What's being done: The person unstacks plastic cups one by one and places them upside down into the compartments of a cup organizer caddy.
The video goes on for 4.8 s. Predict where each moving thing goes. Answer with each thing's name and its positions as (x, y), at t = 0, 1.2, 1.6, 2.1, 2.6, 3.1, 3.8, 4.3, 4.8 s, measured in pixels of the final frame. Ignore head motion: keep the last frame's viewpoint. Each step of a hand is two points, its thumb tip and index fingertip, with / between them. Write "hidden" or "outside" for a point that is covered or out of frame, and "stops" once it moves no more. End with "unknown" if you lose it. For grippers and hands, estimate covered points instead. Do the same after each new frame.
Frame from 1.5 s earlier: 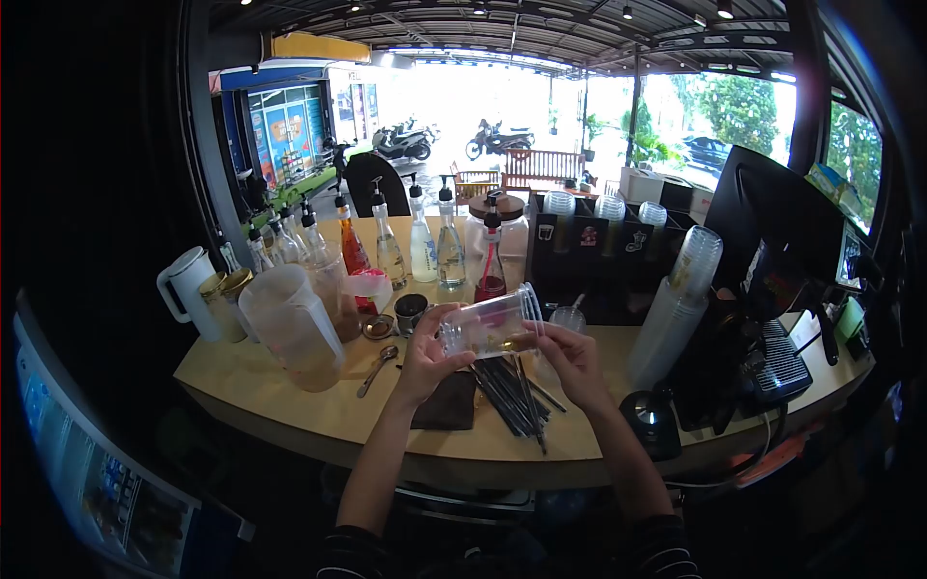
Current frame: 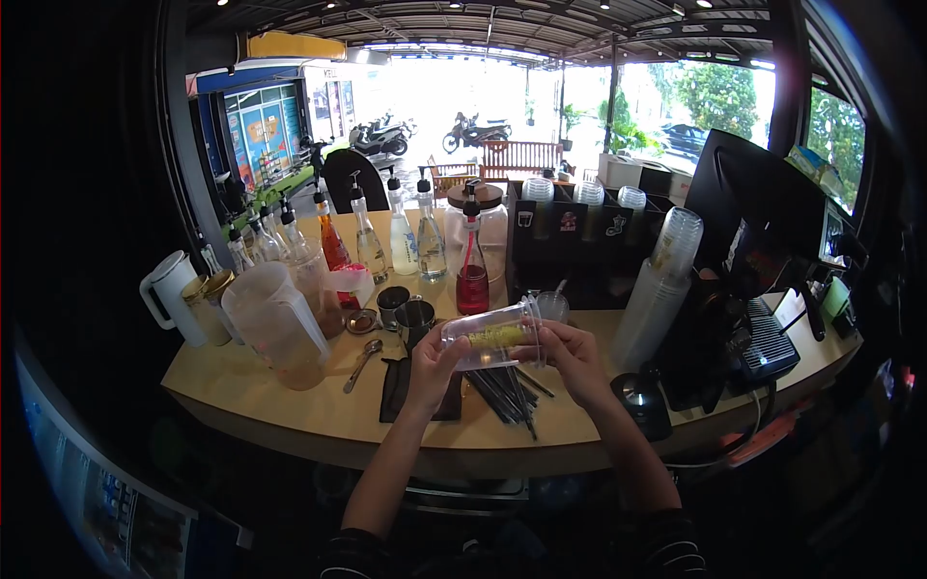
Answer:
clear plastic cup with yellow logo: (492, 336) (563, 193) (542, 165) (539, 177) (534, 186) stops
clear plastic cup with yellow logo: (552, 308) (552, 308) (552, 308) (552, 308) (552, 308) (552, 308) (546, 325) (556, 312) (600, 289)
left hand: (464, 340)/(467, 324) (565, 226)/(533, 181) (534, 229)/(521, 195) (532, 234)/(520, 197) (531, 236)/(521, 196) (532, 234)/(522, 196) (506, 347)/(502, 319) (526, 339)/(509, 313) (542, 368)/(531, 334)

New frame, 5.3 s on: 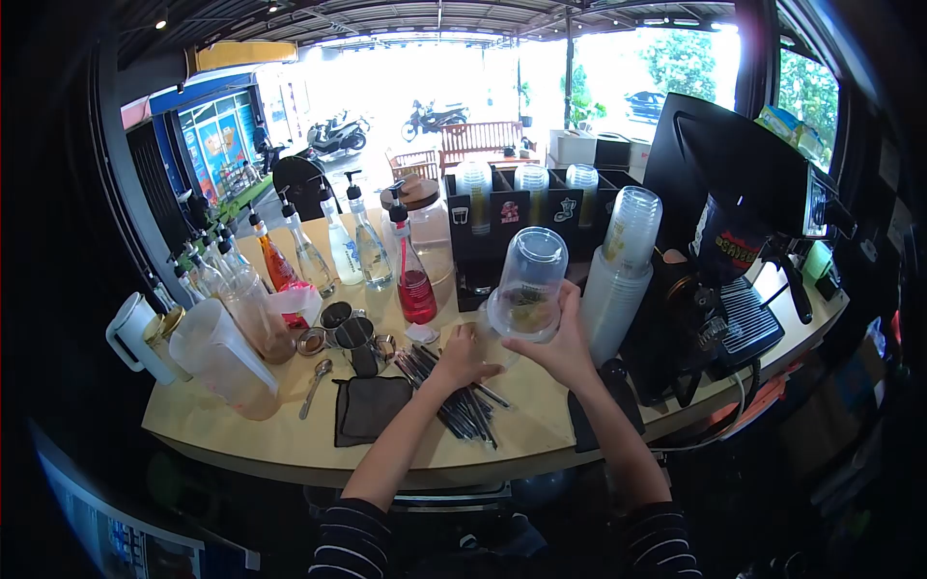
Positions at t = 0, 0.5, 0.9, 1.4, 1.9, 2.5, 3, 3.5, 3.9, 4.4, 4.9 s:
clear plastic cup with yellow logo: (530, 282) (415, 348) (390, 358) (403, 358) (416, 365) (417, 357) (469, 282) (532, 148) (532, 164) (528, 174) (531, 178)
left hand: (501, 370)/(479, 323) (370, 348)/(374, 279) (387, 386)/(363, 339) (397, 385)/(375, 338) (401, 387)/(390, 344) (410, 366)/(396, 335) (493, 315)/(456, 252) (486, 229)/(470, 190) (483, 230)/(470, 188) (486, 229)/(471, 188) (477, 283)/(466, 253)
right hand: (509, 339)/(551, 280) (452, 401)/(448, 327) (437, 338)/(414, 338) (450, 350)/(430, 342) (466, 358)/(445, 349) (468, 367)/(442, 354) (468, 318)/(479, 245) (521, 143)/(535, 107) (513, 167)/(519, 142) (523, 169)/(524, 160) (486, 247)/(506, 204)

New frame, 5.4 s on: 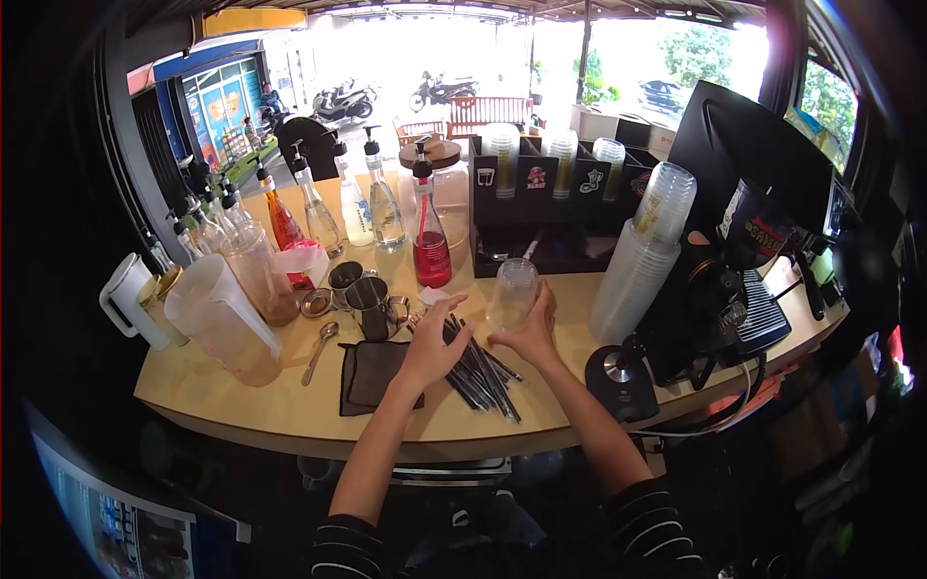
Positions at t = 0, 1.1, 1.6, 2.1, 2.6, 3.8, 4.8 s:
clear plastic cup with yellow logo: (513, 295) (538, 282) (557, 302) (584, 271) (581, 287) (472, 323) (471, 332)
clear plastic cup with yellow logo: hidden hidden hidden (493, 310) (510, 304) (519, 280) (519, 280)
left hand: (473, 328)/(464, 297) (513, 327)/(500, 302) (521, 333)/(511, 303) (490, 339)/(467, 304) (530, 335)/(490, 295) (458, 361)/(440, 306) (457, 344)/(445, 306)
right hand: (492, 336)/(546, 277) (526, 325)/(526, 304) (524, 337)/(533, 312) (546, 310)/(573, 271) (537, 332)/(565, 280) (530, 312)/(512, 310) (526, 317)/(516, 316)

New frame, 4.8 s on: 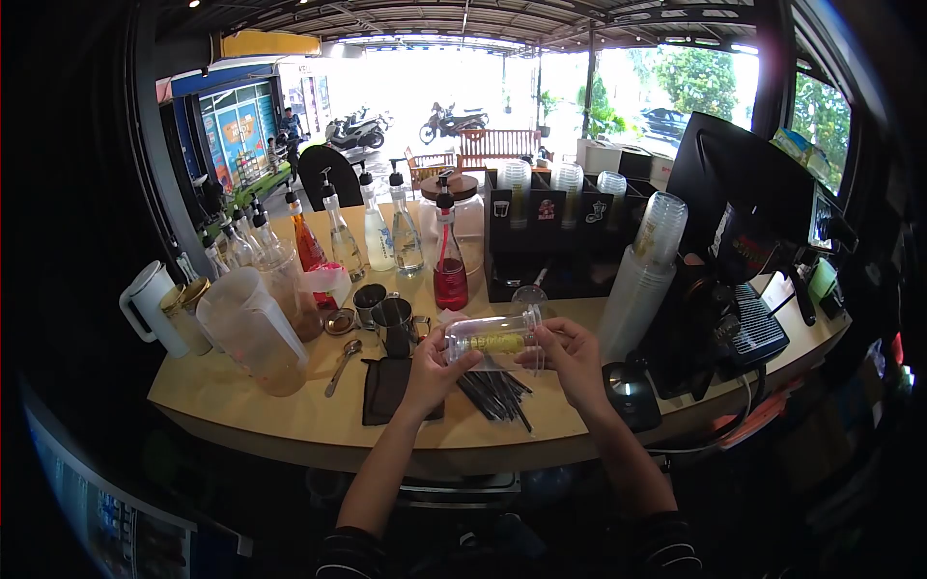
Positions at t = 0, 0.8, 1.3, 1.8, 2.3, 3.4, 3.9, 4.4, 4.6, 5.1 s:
clear plastic cup with yellow logo: (492, 340) (493, 309) (581, 199) (621, 158) (615, 166) (611, 183) (621, 174) stops
left hand: (479, 353)/(467, 321) (501, 311)/(487, 294) (592, 242)/(564, 184) (577, 221)/(565, 185) (577, 224)/(568, 186) (576, 227)/(570, 186) (557, 280)/(541, 252) (611, 299)/(584, 248) (655, 291)/(622, 235) (662, 283)/(636, 236)
right hand: (540, 327)/(530, 328) (533, 329)/(532, 322) (572, 221)/(573, 166) (614, 157)/(610, 126) (614, 166)/(601, 143) (613, 192)/(604, 170) (566, 223)/(571, 217) (637, 227)/(664, 194) (655, 214)/(696, 188) (662, 193)/(687, 169)

